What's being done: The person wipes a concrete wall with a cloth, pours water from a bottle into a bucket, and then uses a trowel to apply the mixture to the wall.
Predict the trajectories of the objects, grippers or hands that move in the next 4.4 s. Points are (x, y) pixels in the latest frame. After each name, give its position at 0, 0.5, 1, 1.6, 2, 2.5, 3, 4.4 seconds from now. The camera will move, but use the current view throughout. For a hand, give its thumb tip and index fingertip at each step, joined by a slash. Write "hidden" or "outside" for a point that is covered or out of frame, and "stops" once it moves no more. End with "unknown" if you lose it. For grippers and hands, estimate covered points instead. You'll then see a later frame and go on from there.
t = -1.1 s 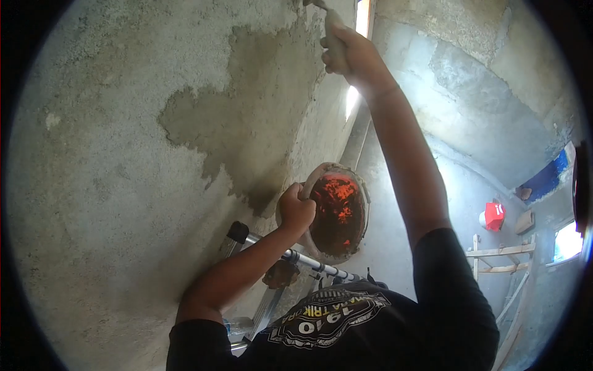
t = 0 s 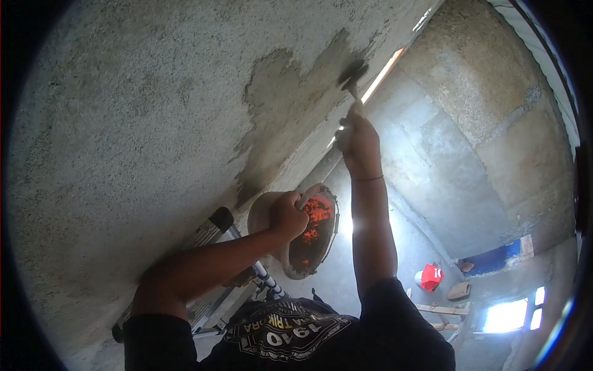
mortar-coated orange bucket: (304, 230) (304, 231) (307, 233) (303, 237) (302, 241) (310, 238) (313, 234) (317, 230)
metal trowel: (354, 90) (396, 80) (372, 93) (343, 101) (343, 112) (404, 73) (406, 51) (351, 263)
right hand: (354, 110)/(348, 115) (396, 104)/(382, 102) (366, 113)/(358, 116) (331, 118)/(332, 118) (339, 124)/(332, 126) (400, 96)/(388, 92) (403, 71)/(393, 71) (364, 287)/(364, 272)

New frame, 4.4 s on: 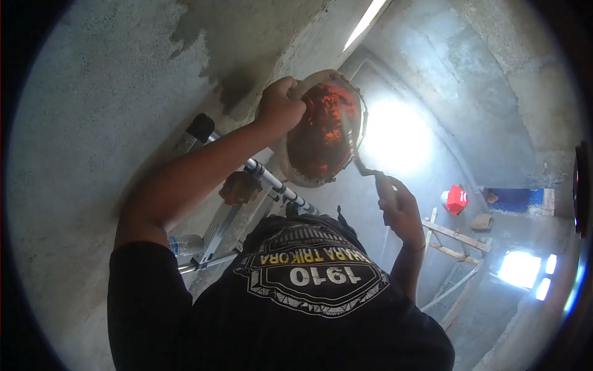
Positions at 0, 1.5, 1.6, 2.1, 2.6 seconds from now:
mortar-coated orange bucket: (322, 128) (326, 154) (328, 156) (335, 151) (335, 150)
metal trowel: (365, 169) (334, 161) (332, 164) (322, 148) (339, 157)
left hand: (294, 106)/(298, 95) (296, 123)/(303, 113) (298, 126)/(305, 116) (301, 122)/(310, 109) (303, 123)/(308, 110)
right hand: (381, 201)/(382, 181) (339, 194)/(339, 189) (340, 197)/(346, 192) (330, 175)/(330, 172) (353, 180)/(355, 181)

